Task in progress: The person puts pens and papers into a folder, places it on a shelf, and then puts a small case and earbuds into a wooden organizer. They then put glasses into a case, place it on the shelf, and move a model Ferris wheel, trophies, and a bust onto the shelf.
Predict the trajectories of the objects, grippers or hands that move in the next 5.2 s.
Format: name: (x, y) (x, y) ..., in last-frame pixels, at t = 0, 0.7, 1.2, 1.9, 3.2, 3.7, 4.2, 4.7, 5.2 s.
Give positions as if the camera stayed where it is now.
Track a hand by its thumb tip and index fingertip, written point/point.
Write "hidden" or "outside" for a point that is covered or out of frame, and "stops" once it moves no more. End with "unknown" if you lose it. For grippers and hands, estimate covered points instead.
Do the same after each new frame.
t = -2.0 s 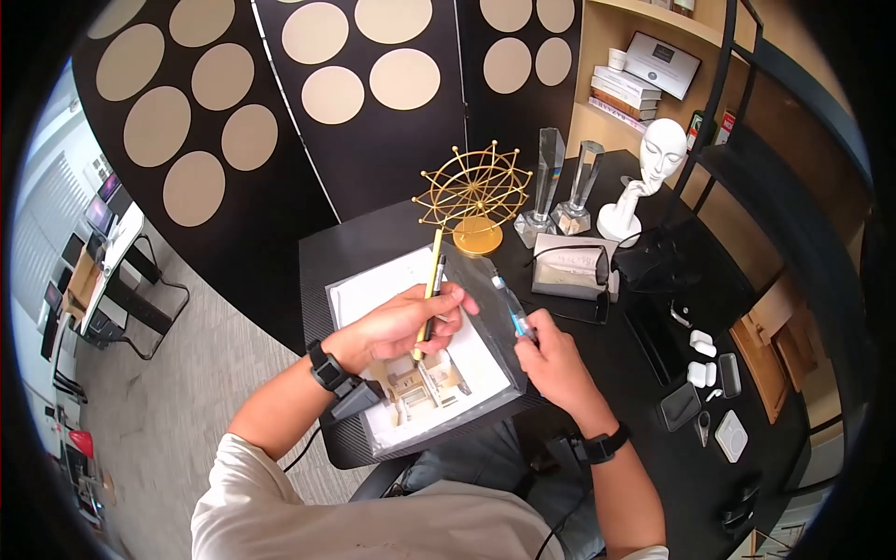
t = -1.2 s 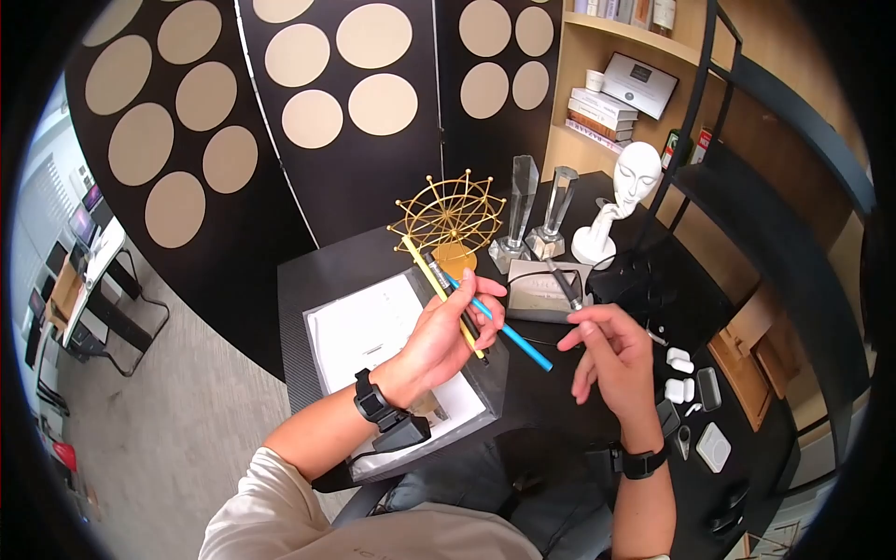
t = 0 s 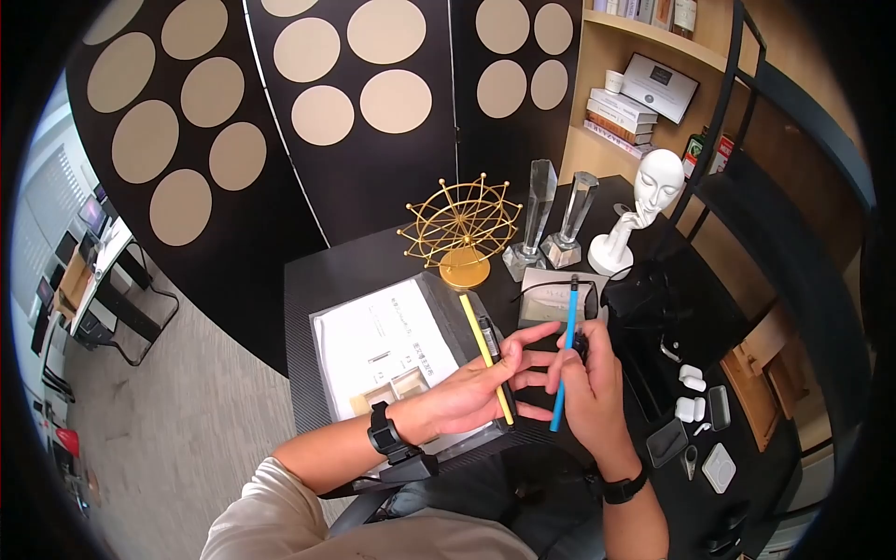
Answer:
yellow pen: (486, 357) (473, 349) (522, 349) (543, 427) (433, 478) (430, 475) (426, 471) (439, 456) (457, 431)
blue pen: (566, 353) (616, 361) (602, 365) (573, 383) (478, 502) (462, 494) (467, 483) (443, 479) (410, 448)
black marker pen: (494, 350) (582, 331) (582, 330) (543, 372) (431, 487) (432, 482) (433, 477) (431, 463) (427, 442)
clear plastic folder with papers: (399, 364) (399, 364) (399, 364) (399, 364) (426, 428) (426, 485) (427, 478) (431, 473) (436, 452)
left hand: (513, 338)/(556, 327) (468, 304)/(540, 316) (500, 325)/(542, 349) (525, 427)/(526, 394) (402, 455)/(420, 437) (473, 465)/(505, 444) (456, 457)/(489, 439) (461, 446)/(496, 426) (427, 419)/(460, 395)
right hand: (565, 357)/(560, 342) (578, 367)/(572, 347) (572, 357)/(552, 353) (525, 416)/(525, 409) (483, 493)/(472, 481) (499, 479)/(499, 461) (477, 473)/(452, 450) (464, 478)/(438, 447) (498, 525)/(488, 504)

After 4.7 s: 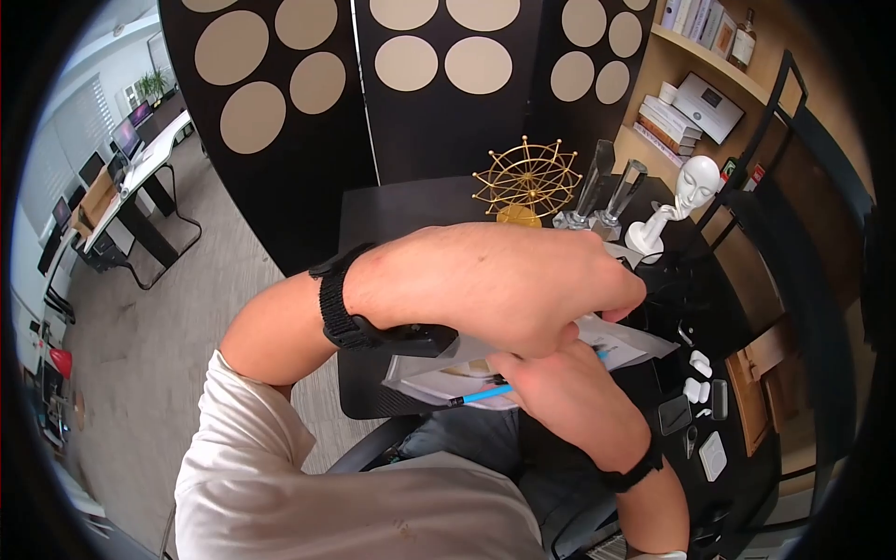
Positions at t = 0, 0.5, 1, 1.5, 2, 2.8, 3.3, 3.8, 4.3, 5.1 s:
yellow pen: (517, 352) (553, 314) hidden hidden hidden hidden hidden hidden hidden hidden
blue pen: (501, 391) (508, 329) hidden hidden hidden hidden hidden hidden hidden hidden
black marker pen: (508, 359) (525, 323) hidden hidden hidden hidden hidden hidden hidden hidden
clear plastic folder with papers: (504, 371) (511, 352) (609, 349) (722, 420) (687, 469) (671, 463) (673, 456) (673, 456) (693, 469) (831, 425)
left hand: (559, 324)/(587, 309) (543, 289)/(573, 269) (717, 278)/(732, 213) (714, 323)/(732, 311) (695, 405)/(717, 399) (691, 419)/(717, 400) (688, 414)/(717, 393) (693, 418)/(722, 393) (691, 426)/(737, 379) (700, 393)/(718, 388)
right hand: (521, 391)/(502, 357) (559, 429)/(557, 401) (707, 381)/(702, 377) (768, 458)/(761, 459) (762, 510)/(779, 486) (681, 486)/(690, 478) (680, 490)/(690, 469) (679, 484)/(684, 478) (701, 502)/(709, 487) (824, 461)/(829, 445)

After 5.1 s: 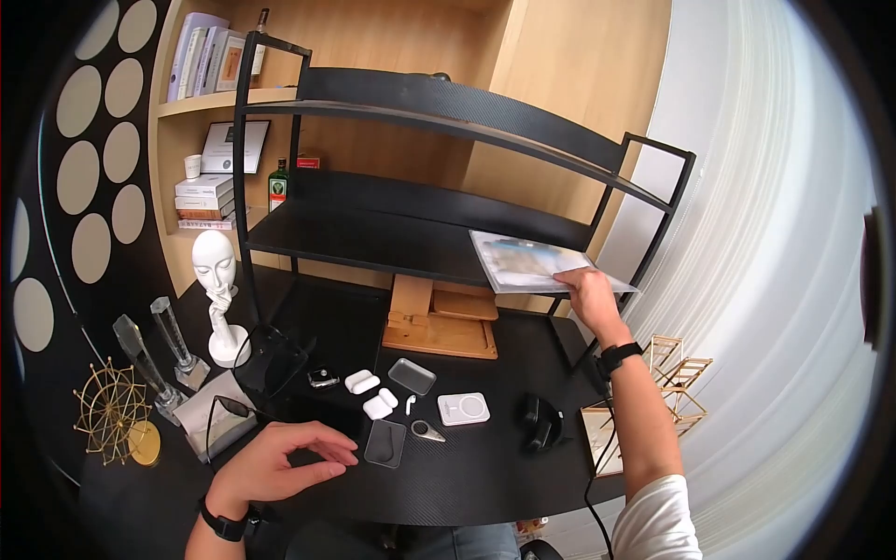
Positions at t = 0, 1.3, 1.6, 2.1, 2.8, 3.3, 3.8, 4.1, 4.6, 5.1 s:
small metal tin base with dark insert: (385, 444) (385, 444) (394, 436) (374, 450) (350, 454) (346, 449) (338, 440) (349, 441) (347, 439) (330, 438)
silver tin lid: (412, 375) (412, 375) (412, 375) (412, 375) (412, 375) (412, 375) (412, 375) (412, 375) (410, 375) (418, 340)
teardrop-shaped metal gadget: (427, 431) (427, 431) (428, 432) (429, 433) (430, 434) (349, 472) (352, 453) (360, 454) (351, 448) (345, 443)
left hand: (342, 473)/(353, 449) (287, 484)/(290, 482) (364, 488)/(365, 482) (373, 462)/(373, 445) (356, 452)/(367, 443) (336, 435)/(369, 438) (351, 456)/(356, 431) (372, 471)/(358, 421) (361, 457)/(356, 428) (352, 450)/(350, 422)
right hand: (569, 286)/(558, 277) (412, 389)/(410, 380) (402, 426)/(411, 420) (388, 438)/(392, 431) (418, 437)/(423, 426) (378, 483)/(372, 477) (383, 460)/(368, 454) (403, 421)/(392, 406) (430, 383)/(428, 372) (433, 358)/(434, 354)

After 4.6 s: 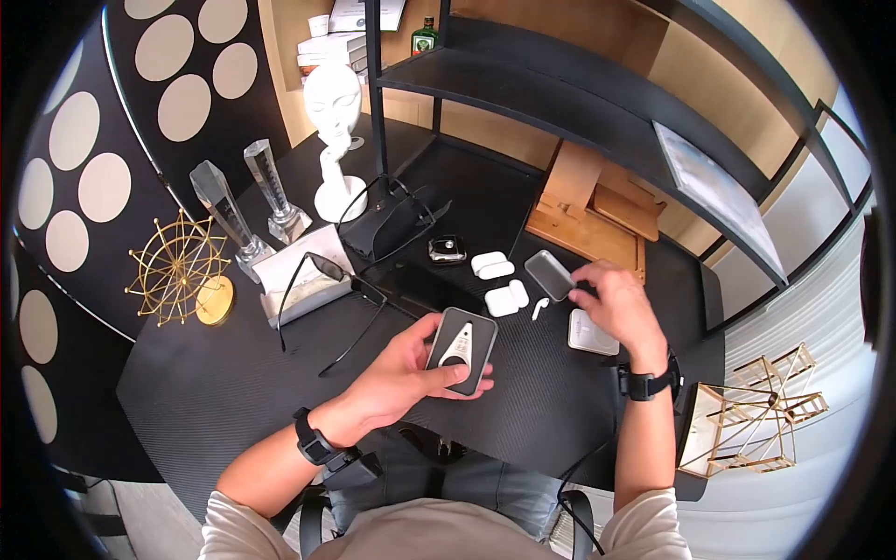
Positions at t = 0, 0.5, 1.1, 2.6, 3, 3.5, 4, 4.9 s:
small metal tin base with dark insert: (461, 350) (455, 340) (461, 356) (479, 360) (498, 393) (601, 239) (594, 228) (597, 228)
silver tin lid: (550, 274) (574, 236) (506, 349) (481, 353) (498, 386) (600, 238) (594, 227) (597, 227)
teardrop-shaped metal gadget: (458, 353) (453, 344) (466, 378) hidden hidden hidden hidden hidden
white magnetic battery pack: (592, 333) (592, 333) (592, 333) (592, 333) (592, 333) (592, 333) (592, 333) (632, 262)
left hand: (466, 368)/(471, 327) (458, 356)/(466, 316) (475, 411)/(485, 345) (468, 389)/(463, 330) (465, 377)/(487, 348) (466, 415)/(473, 380) (455, 418)/(463, 389) (459, 419)/(469, 387)
right hand: (574, 293)/(575, 279) (592, 265)/(595, 259) (506, 308)/(504, 301) (499, 336)/(500, 316) (544, 408)/(538, 381) (612, 256)/(616, 247) (611, 248)/(608, 246) (631, 280)/(643, 266)

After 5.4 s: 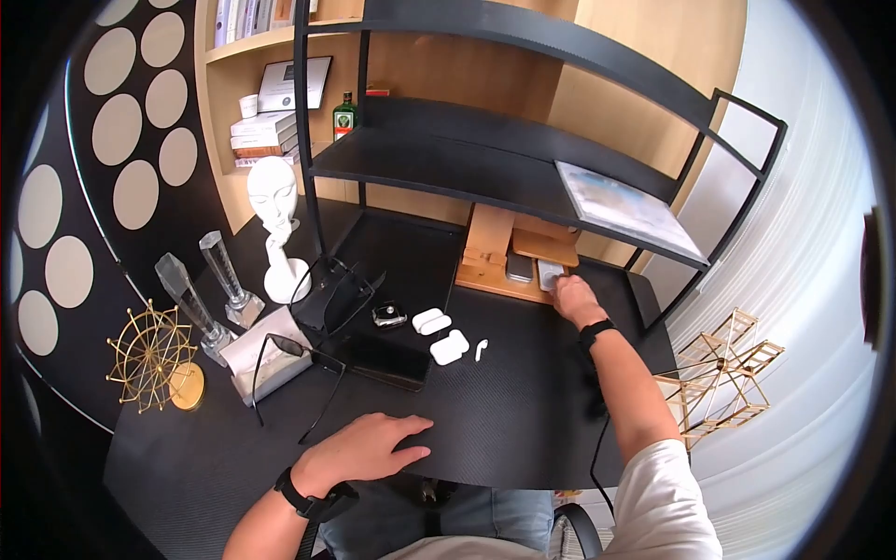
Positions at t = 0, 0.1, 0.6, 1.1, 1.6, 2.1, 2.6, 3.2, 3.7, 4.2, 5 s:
white earbud: (480, 349) (480, 349) (483, 344) (485, 355) (481, 340) (474, 321) (468, 335) (472, 323) (417, 359) (412, 361) hidden
white square earbud case: (448, 347) (448, 347) (448, 347) (448, 347) (460, 340) (437, 355) (431, 360) (406, 353) (417, 372) (409, 363) (527, 278)
left hand: (426, 452)/(429, 425) (425, 450)/(427, 424) (426, 453)/(429, 425) (447, 390)/(431, 369) (462, 361)/(456, 345) (429, 364)/(447, 346) (425, 370)/(444, 356) (387, 340)/(427, 346) (402, 349)/(434, 365) (391, 344)/(429, 356) (434, 389)/(436, 347)
right hand: (557, 292)/(561, 290) (558, 296)/(563, 293) (477, 357)/(475, 336) (490, 355)/(489, 342) (472, 323)/(478, 327) (467, 311)/(463, 305) (436, 358)/(433, 340) (474, 320)/(458, 314) (436, 358)/(427, 345) (440, 360)/(416, 324) (530, 274)/(525, 257)

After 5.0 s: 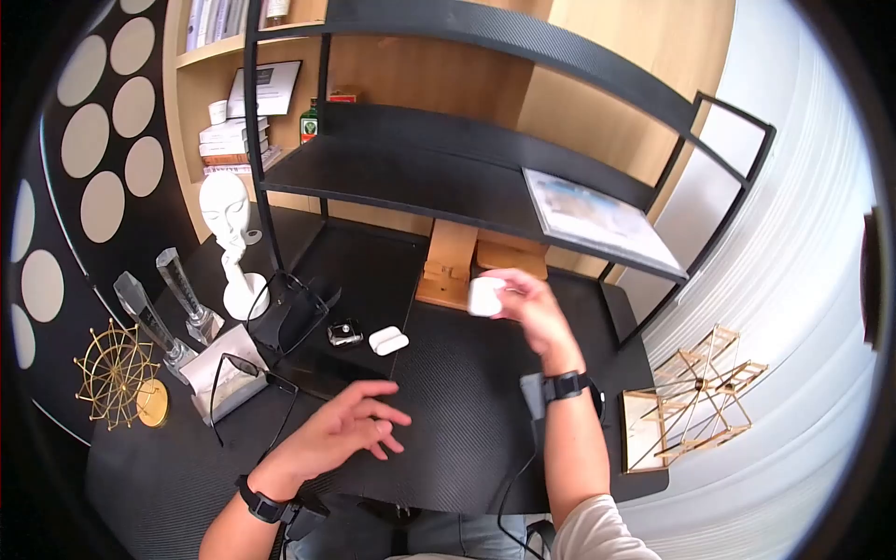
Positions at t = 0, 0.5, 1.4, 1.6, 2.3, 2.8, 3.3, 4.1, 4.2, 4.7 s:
white square earbud case: (486, 297) (538, 259) stops
white wide earbud case: (388, 340) (388, 340) (394, 340) (374, 368) (444, 306) (516, 255) stops
small black and silver smartwatch: (344, 333) (344, 333) (344, 333) (344, 333) (344, 333) (344, 333) (344, 333) (383, 391) (381, 389) (482, 283)
left hand: (380, 419)/(385, 373) (398, 466)/(411, 443) (381, 423)/(373, 384) (355, 385)/(349, 363) (358, 384)/(376, 399) (386, 426)/(400, 425) (389, 428)/(398, 427) (371, 398)/(381, 389) (368, 393)/(369, 388) (397, 420)/(409, 395)
right hand: (490, 292)/(486, 274) (540, 247)/(548, 245) (393, 340)/(390, 336) (370, 367)/(358, 346) (456, 322)/(453, 303) (518, 268)/(519, 260) (395, 329)/(392, 296) (408, 418)/(370, 381) (403, 428)/(376, 389) (477, 306)/(483, 274)

